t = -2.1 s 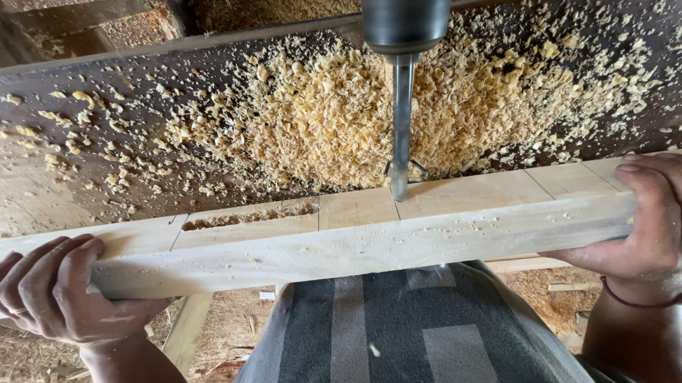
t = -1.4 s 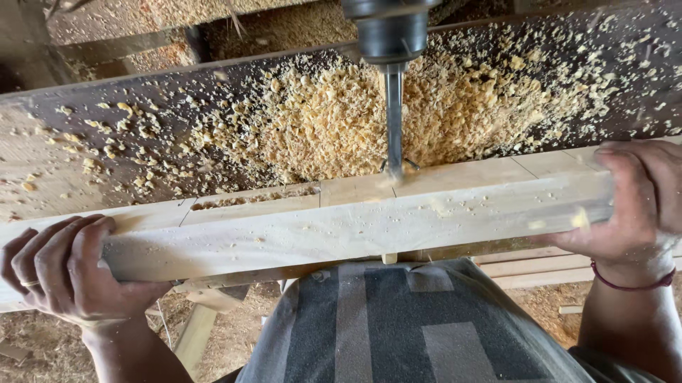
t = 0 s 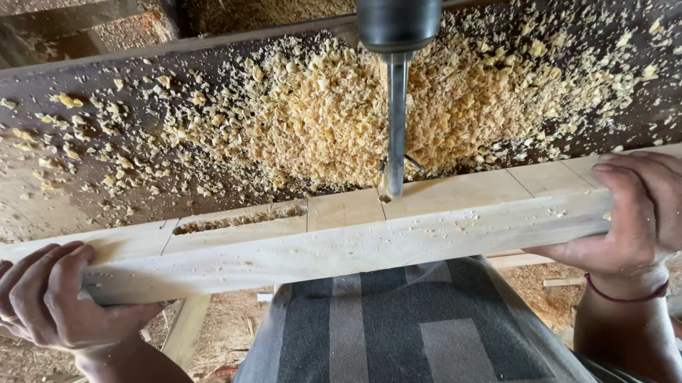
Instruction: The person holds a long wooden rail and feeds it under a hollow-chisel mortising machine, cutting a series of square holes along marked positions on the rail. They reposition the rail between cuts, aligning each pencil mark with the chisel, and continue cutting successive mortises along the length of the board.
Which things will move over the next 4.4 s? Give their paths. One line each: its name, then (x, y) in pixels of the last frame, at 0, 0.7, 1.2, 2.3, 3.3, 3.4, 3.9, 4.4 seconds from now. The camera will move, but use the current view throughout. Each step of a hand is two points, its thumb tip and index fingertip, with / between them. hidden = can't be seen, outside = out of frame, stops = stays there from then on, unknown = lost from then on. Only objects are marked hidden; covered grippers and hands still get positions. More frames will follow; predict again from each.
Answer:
long pale wooden rail: (355, 239) (351, 227) (351, 209) (345, 239) (344, 223) (344, 219) (339, 215) (342, 249)
left hand: (165, 290)/(89, 259) (153, 270)/(74, 247) (143, 254)/(54, 227) (153, 305)/(74, 263) (145, 274)/(57, 246) (145, 268)/(55, 240) (152, 259)/(61, 236) (156, 289)/(68, 270)
right hand: (501, 232)/(600, 174) (497, 225)/(601, 166) (500, 216)/(613, 147) (487, 233)/(584, 180) (490, 225)/(594, 164) (490, 221)/(598, 160) (490, 219)/(590, 160) (485, 242)/(573, 193)

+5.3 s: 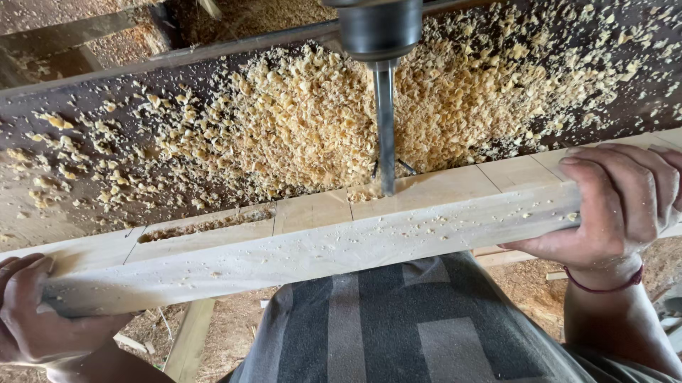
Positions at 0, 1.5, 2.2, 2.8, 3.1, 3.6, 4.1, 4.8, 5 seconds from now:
long pale wooden rail: (335, 237) (334, 247) (329, 236) (326, 208) (327, 216) (331, 247) (328, 243) (325, 228) (323, 216)
left hand: (143, 290)/(52, 271) (148, 315)/(58, 286) (141, 291)/(44, 270) (126, 267)/(20, 236) (161, 269)/(56, 239) (199, 309)/(120, 268) (190, 299)/(112, 266) (180, 276)/(89, 242) (171, 270)/(75, 227)
right hand: (473, 229)/(567, 176) (471, 243)/(558, 182) (471, 239)/(560, 171) (462, 207)/(566, 137) (458, 220)/(554, 149) (516, 220)/(612, 163) (512, 227)/(604, 159) (517, 211)/(617, 143) (517, 208)/(623, 139)

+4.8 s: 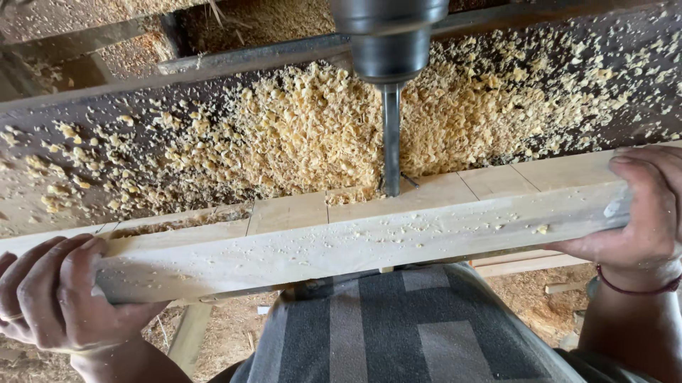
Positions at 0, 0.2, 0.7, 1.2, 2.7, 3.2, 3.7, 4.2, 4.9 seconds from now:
long pale wooden rail: (328, 237) (326, 225) (328, 248) (326, 255) (326, 234) (324, 257) (321, 251) (319, 242) (321, 251)
left hand: (184, 281)/(96, 246) (175, 275)/(83, 231) (191, 299)/(112, 261) (184, 306)/(109, 271) (177, 292)/(88, 238) (177, 307)/(98, 272) (171, 297)/(88, 270) (154, 287)/(73, 259) (169, 312)/(89, 260)
right hand: (516, 225)/(613, 163) (516, 222)/(619, 159) (505, 236)/(595, 177) (506, 240)/(595, 184) (504, 225)/(595, 166) (496, 249)/(585, 191) (496, 249)/(584, 185) (496, 242)/(593, 174) (488, 249)/(576, 186)

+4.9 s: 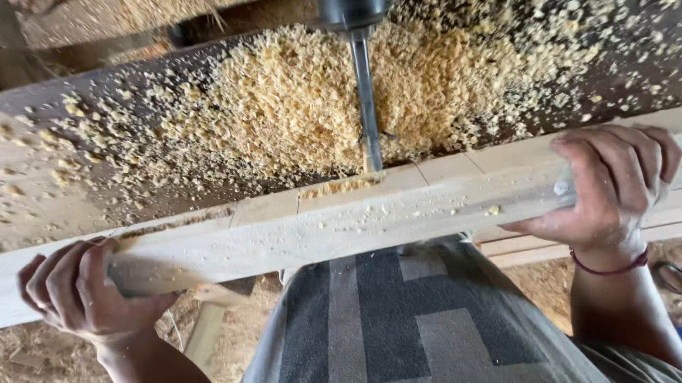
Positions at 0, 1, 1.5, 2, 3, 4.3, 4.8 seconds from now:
long pale wooden rail: (315, 224) (315, 235) (314, 230) (312, 218) (314, 231) (308, 217) (307, 210)
left hand: (175, 287)/(102, 240) (182, 281)/(99, 261) (175, 285)/(92, 261) (156, 270)/(79, 248) (175, 289)/(96, 259) (149, 267)/(71, 241) (154, 273)/(69, 233)
right hand: (482, 219)/(564, 149) (486, 224)/(564, 156) (485, 221)/(564, 152) (478, 212)/(566, 139) (480, 221)/(557, 165) (474, 212)/(561, 142) (461, 199)/(549, 128)

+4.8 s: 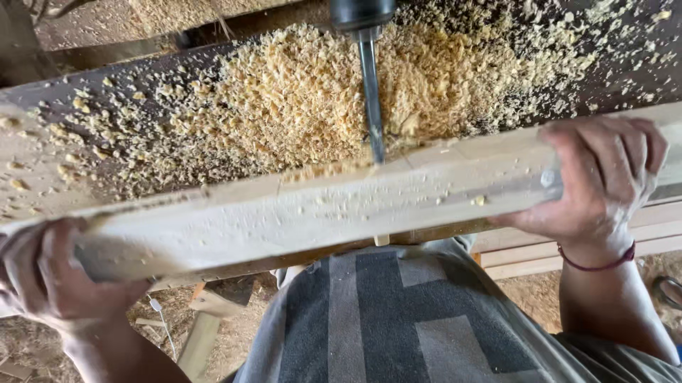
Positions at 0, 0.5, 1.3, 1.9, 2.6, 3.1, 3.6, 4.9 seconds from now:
long pale wooden rail: (309, 211) (309, 237) (307, 232) (301, 208) (306, 237) (302, 237) (300, 237) (298, 222)
left hand: (154, 272)/(72, 229) (161, 293)/(80, 265) (160, 279)/(78, 256) (142, 254)/(55, 228) (156, 300)/(74, 272) (153, 283)/(72, 267) (148, 278)/(71, 266) (133, 262)/(54, 240)
right hand: (462, 203)/(547, 134) (474, 236)/(545, 173) (472, 232)/(548, 167) (465, 214)/(547, 137) (458, 234)/(531, 169) (460, 236)/(533, 169) (460, 239)/(531, 165) (457, 219)/(538, 149)

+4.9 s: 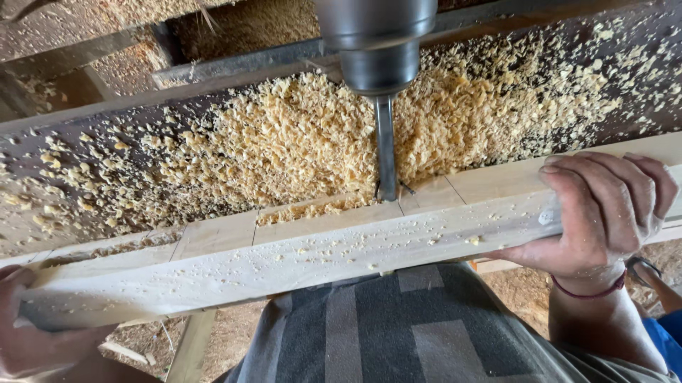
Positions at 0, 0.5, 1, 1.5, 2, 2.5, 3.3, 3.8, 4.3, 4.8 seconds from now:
long pale wooden rail: (298, 248) (298, 217) (302, 226) (316, 250) (323, 232) (331, 235) (324, 245) (326, 229) (347, 245) (349, 227)
left hand: (124, 287)/(36, 271) (114, 275)/(14, 243) (128, 307)/(36, 264) (139, 311)/(52, 274) (144, 295)/(58, 269) (157, 302)/(70, 269) (146, 304)/(60, 272) (167, 313)/(85, 285) (171, 316)/(89, 268) (179, 305)/(99, 266)
right hand: (463, 244)/(549, 176) (445, 223)/(539, 150) (477, 225)/(552, 162) (478, 240)/(554, 169) (488, 227)/(560, 161) (496, 230)/(574, 154) (491, 223)/(564, 161) (501, 211)/(573, 154) (500, 222)/(580, 160) (506, 218)/(589, 150)

